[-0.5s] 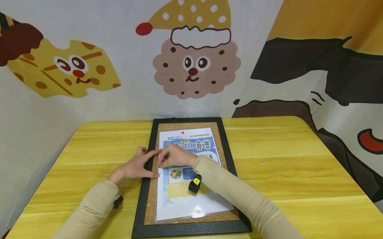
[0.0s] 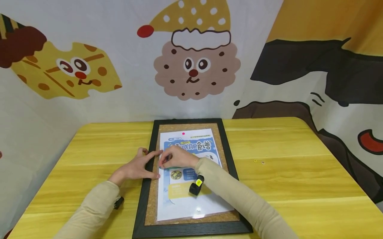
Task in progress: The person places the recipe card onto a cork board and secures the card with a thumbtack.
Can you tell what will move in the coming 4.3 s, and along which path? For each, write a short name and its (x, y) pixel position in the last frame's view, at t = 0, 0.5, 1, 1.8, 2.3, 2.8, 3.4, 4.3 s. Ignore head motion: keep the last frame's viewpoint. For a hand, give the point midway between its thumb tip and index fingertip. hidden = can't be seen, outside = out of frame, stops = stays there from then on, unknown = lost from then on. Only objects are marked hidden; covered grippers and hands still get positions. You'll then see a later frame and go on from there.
right hand: (160, 168) (166, 164) (177, 164) (197, 160) (210, 159) (223, 160) (236, 159) (257, 157)

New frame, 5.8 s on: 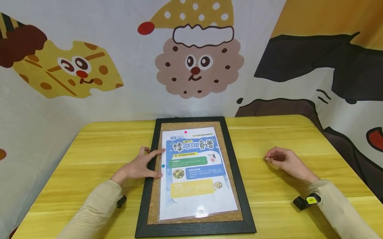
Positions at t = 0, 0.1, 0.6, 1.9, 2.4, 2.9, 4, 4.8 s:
white thumbtack: (266, 159) (266, 159) (262, 155) (239, 154) (229, 153) (224, 152) (220, 155) (221, 155)
right hand: (268, 160) (268, 159) (265, 155) (241, 155) (231, 155) (224, 154) stops

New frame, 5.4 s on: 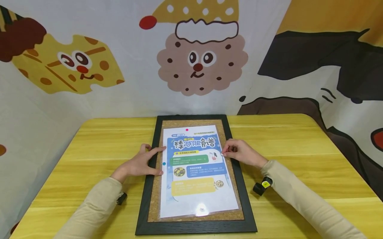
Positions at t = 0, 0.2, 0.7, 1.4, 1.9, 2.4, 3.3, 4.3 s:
right hand: (224, 155) (224, 155) (224, 155) (223, 157) (224, 156) (228, 155) (251, 151) (264, 158)

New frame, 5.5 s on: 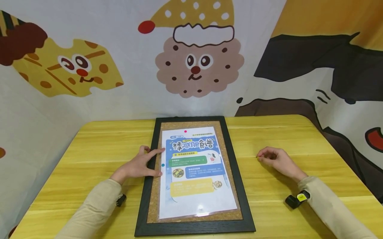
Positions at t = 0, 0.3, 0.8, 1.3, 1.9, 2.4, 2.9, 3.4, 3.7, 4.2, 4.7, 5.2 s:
yellow thumbtack: (258, 157) (258, 157) (252, 157) (246, 156) (238, 154) (230, 159) (224, 167) (217, 178) (214, 183) (208, 194) (203, 200) (201, 204)
right hand: (260, 158) (260, 158) (254, 157) (249, 156) (240, 155) (231, 160) (224, 169) (218, 181) (214, 187) (207, 199) (202, 206) (200, 211)

